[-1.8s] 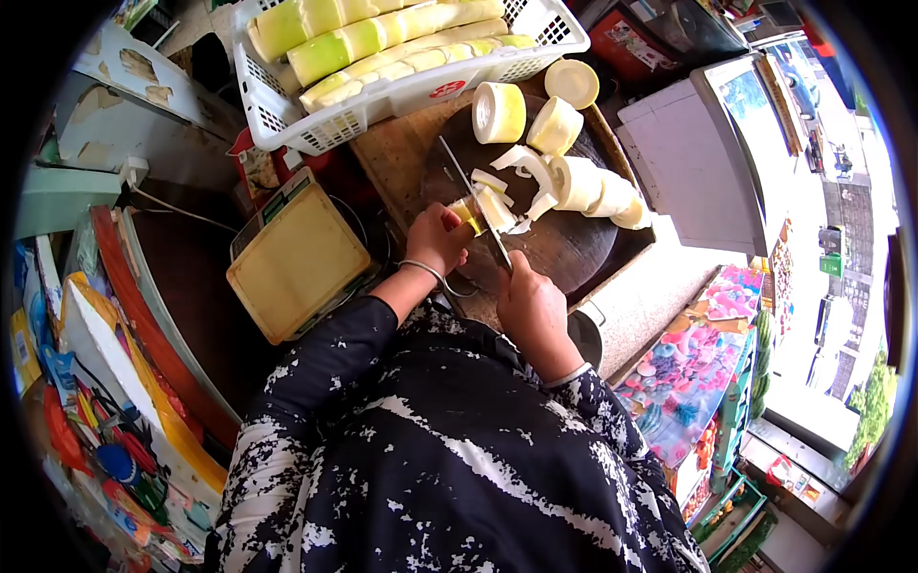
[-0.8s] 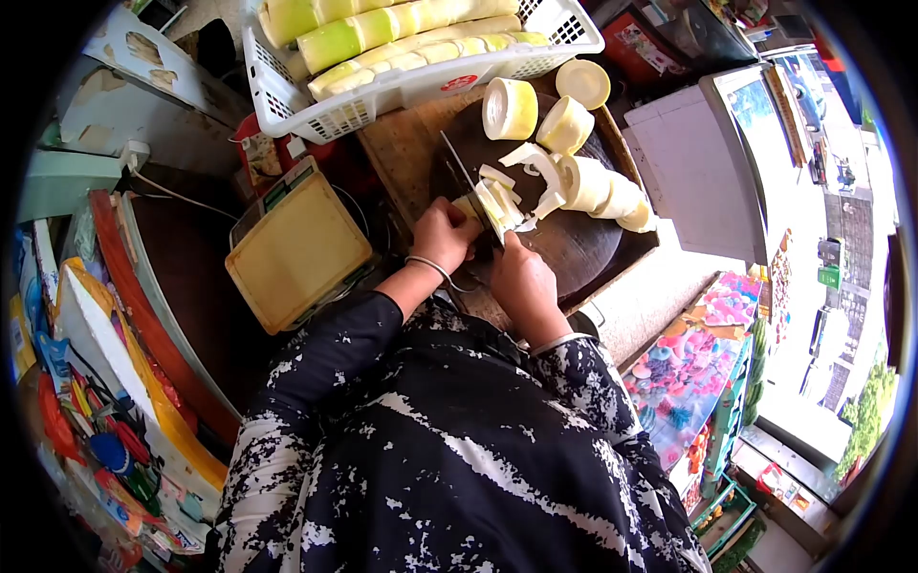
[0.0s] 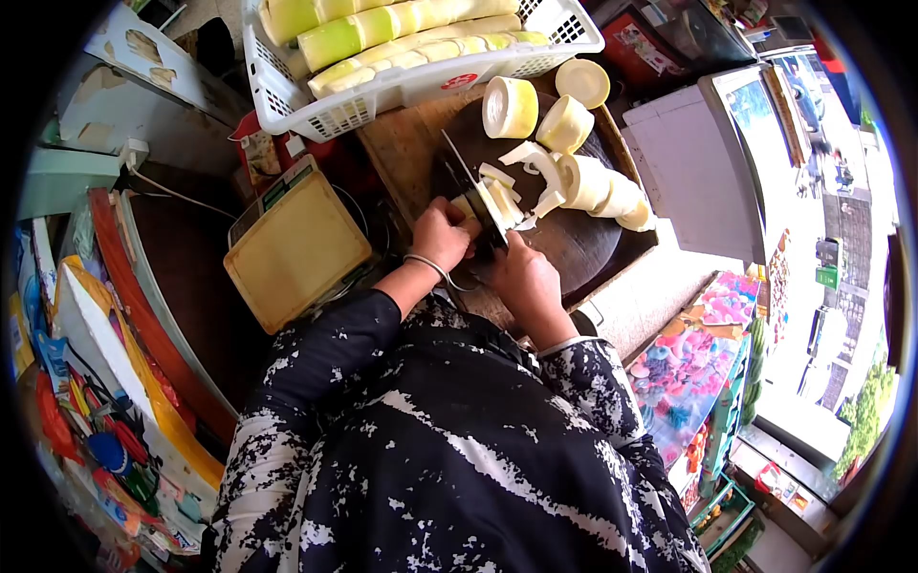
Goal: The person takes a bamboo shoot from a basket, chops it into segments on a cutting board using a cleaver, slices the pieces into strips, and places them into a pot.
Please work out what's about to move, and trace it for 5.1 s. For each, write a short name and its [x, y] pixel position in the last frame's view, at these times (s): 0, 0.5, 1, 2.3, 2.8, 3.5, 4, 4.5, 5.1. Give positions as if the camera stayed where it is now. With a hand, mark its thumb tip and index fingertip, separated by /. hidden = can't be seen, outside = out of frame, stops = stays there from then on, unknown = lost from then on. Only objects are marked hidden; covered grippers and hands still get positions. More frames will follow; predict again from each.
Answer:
steel cleaver: [476, 191] [471, 193] [498, 184] [474, 196] [467, 189] [467, 193] [464, 190] [475, 194] [479, 200]
left hand: [476, 219]/[460, 220] [475, 218]/[457, 219] [470, 220]/[459, 216] [472, 220]/[458, 218] [473, 219]/[460, 217] [469, 219]/[455, 219] [467, 221]/[454, 219] [469, 221]/[455, 221] [457, 214]/[451, 218]

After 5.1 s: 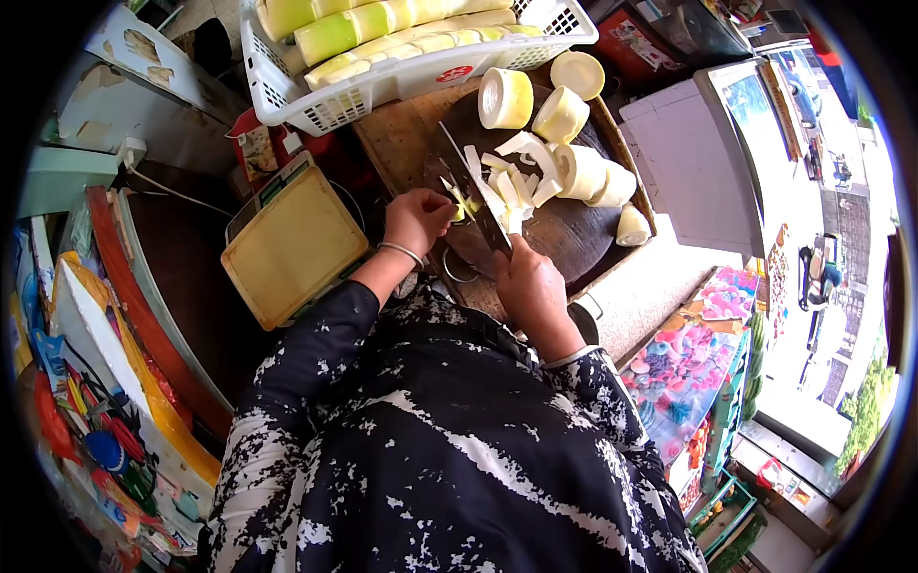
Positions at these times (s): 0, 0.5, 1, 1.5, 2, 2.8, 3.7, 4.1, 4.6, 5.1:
steel cleaver: [475, 189] [463, 188] [459, 182] [457, 181] [465, 182] [611, 272] [521, 219] [503, 188] [476, 159] [473, 149]
curved yellow-green bamboo shoot piece: [534, 155] [534, 155] [534, 155] [534, 155] [534, 155] [553, 169] [453, 198] [448, 204] stops
left hand: [454, 205]/[448, 209] [455, 210]/[449, 216] [451, 209]/[447, 217] [452, 210]/[448, 220] [455, 210]/[449, 216] [559, 187]/[549, 171] [421, 205]/[440, 188] [438, 201]/[423, 198] [444, 201]/[425, 199] [447, 200]/[424, 199]
right hand: [500, 252]/[509, 248] [492, 253]/[502, 243] [488, 246]/[496, 246] [485, 244]/[494, 244] [490, 248]/[499, 242] [590, 324]/[592, 323] [528, 270]/[535, 274] [515, 244]/[525, 250] [496, 222]/[507, 221] [496, 215]/[505, 216]

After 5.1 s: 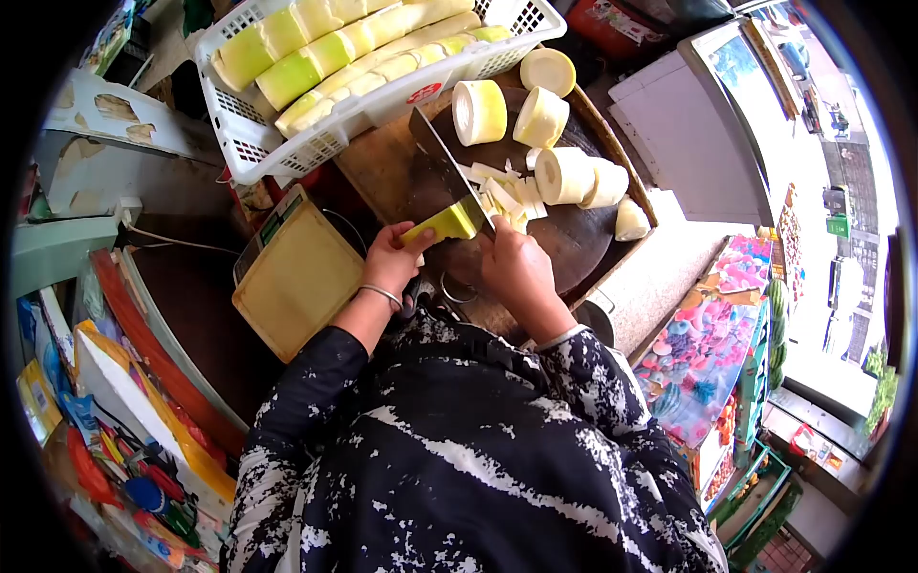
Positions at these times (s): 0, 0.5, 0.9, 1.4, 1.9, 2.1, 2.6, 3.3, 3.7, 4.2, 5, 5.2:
steel cleaver: [450, 170] [447, 166] [446, 163] [444, 177] [445, 172] [443, 161] [436, 169] [423, 170] [462, 176] [450, 174] [441, 171] [442, 166]
right hand: [483, 236]/[493, 233] [478, 238]/[490, 226] [478, 234]/[490, 227] [473, 241]/[485, 233] [474, 230]/[487, 220] [476, 231]/[488, 226] [469, 234]/[483, 226] [461, 234]/[472, 234] [485, 236]/[496, 233] [480, 232]/[491, 225] [473, 232]/[485, 219] [472, 235]/[485, 222]

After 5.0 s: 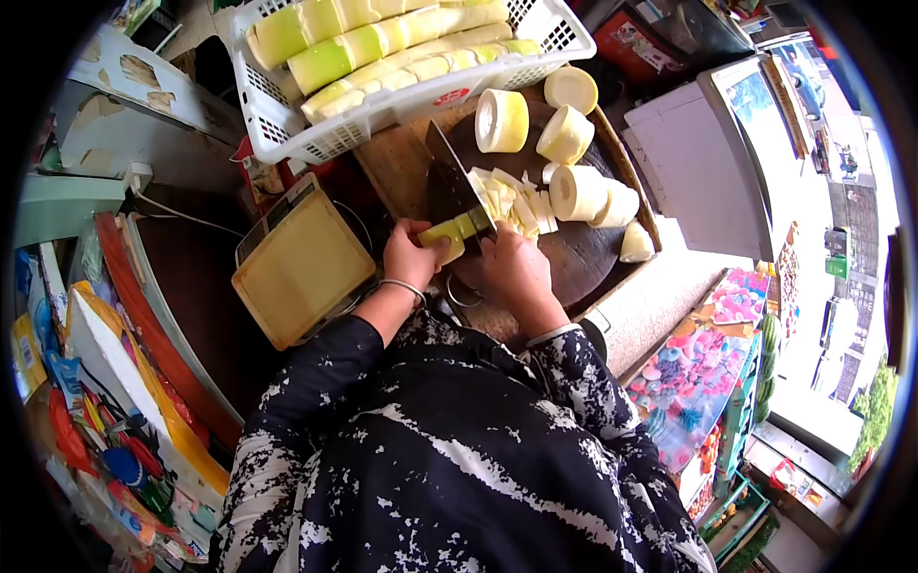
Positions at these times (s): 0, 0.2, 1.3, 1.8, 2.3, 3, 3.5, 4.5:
steel cleaver: [460, 176] [462, 172] [452, 175] [469, 176] [475, 210] [461, 208] [452, 206] [451, 208]
left hand: [446, 234]/[430, 224] [447, 237]/[430, 229] [445, 237]/[434, 227] [449, 236]/[432, 228] [458, 227]/[441, 219] [464, 225]/[445, 220] [459, 221]/[442, 217] [453, 223]/[438, 219]
right hand: [486, 240]/[498, 228] [485, 242]/[498, 231] [478, 242]/[489, 238] [492, 242]/[506, 229] [505, 272]/[510, 269] [495, 267]/[501, 264] [487, 270]/[495, 267] [485, 274]/[490, 262]

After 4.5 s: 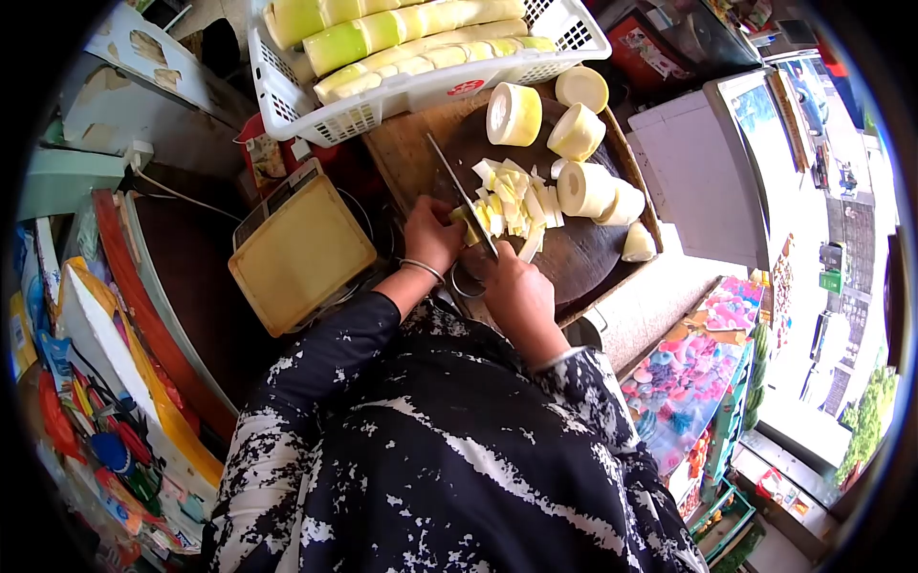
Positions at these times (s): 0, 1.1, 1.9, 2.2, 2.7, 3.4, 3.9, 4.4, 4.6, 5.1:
steel cleaver: [462, 196] [457, 204] [467, 203] [459, 206] [562, 222] [563, 304] [533, 269] [508, 266] [524, 281] [569, 408]
pile of bamboo shoot strips: [514, 201] [514, 201] [514, 201] [514, 201] [515, 210] [513, 214] [516, 216] [514, 215] [522, 219] [581, 372]
left hand: [461, 212]/[445, 208] [456, 215]/[440, 211] [454, 215]/[443, 210] [452, 215]/[441, 211] [483, 219]/[467, 186] [529, 224]/[519, 161] [534, 240]/[550, 182] [539, 244]/[551, 202] [555, 258]/[572, 213] [600, 405]/[624, 373]
right hand: [492, 264]/[498, 253] [487, 269]/[498, 263] [493, 272]/[504, 265] [489, 269]/[500, 266] [566, 290]/[575, 292] [549, 352]/[542, 353] [507, 299]/[501, 305] [485, 282]/[481, 283] [499, 300]/[496, 295] [553, 415]/[549, 420]

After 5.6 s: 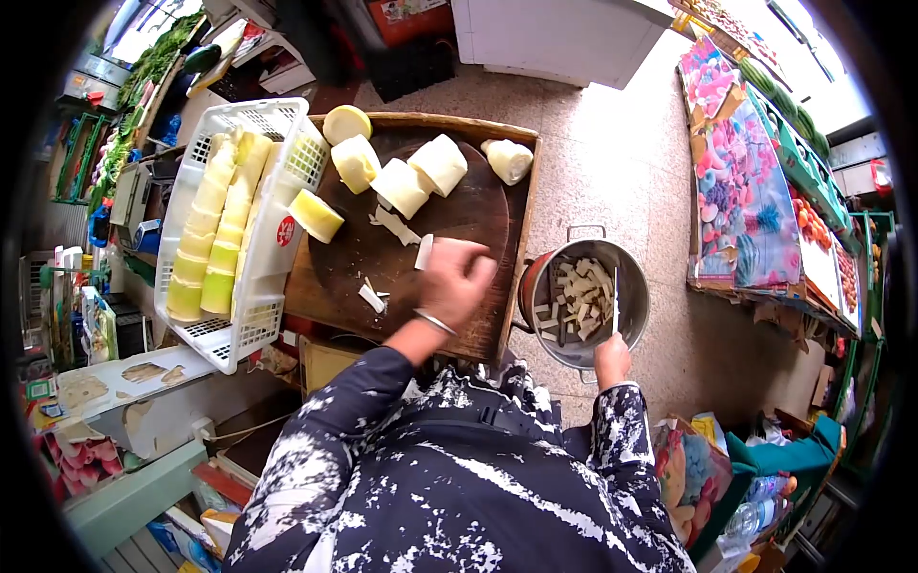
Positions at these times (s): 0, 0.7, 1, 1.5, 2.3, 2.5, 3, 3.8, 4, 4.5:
steel cleaver: [615, 301] [542, 281] [480, 278] [425, 289] [612, 337] [618, 343] [625, 376] [630, 330] [629, 319] [490, 209]
conical bamboo shoot tip: [508, 160] [508, 160] [508, 160] [508, 160] [508, 160] [508, 160] [508, 160] [513, 159] [513, 150] [374, 265]
small bunch of bamboo shoot scraps: [399, 241] [412, 247] [390, 284] [406, 275] [611, 318] [620, 333] [610, 301] hidden hidden hidden
left hand: [486, 257]/[480, 249] [392, 220]/[385, 225] [378, 293]/[356, 267] [413, 256]/[376, 235] [614, 345]/[605, 304] [629, 387]/[633, 360] [624, 333]/[621, 301] [521, 175]/[512, 140] [520, 170]/[520, 132] [388, 275]/[368, 247]
right hand: [609, 338]/[610, 338] [557, 323]/[559, 332] [497, 317]/[500, 326] [440, 323]/[448, 332] [604, 350]/[603, 356] [614, 367]/[608, 360] [619, 416]/[619, 416] [622, 368]/[622, 370] [621, 357]/[622, 361] [534, 280]/[530, 280]

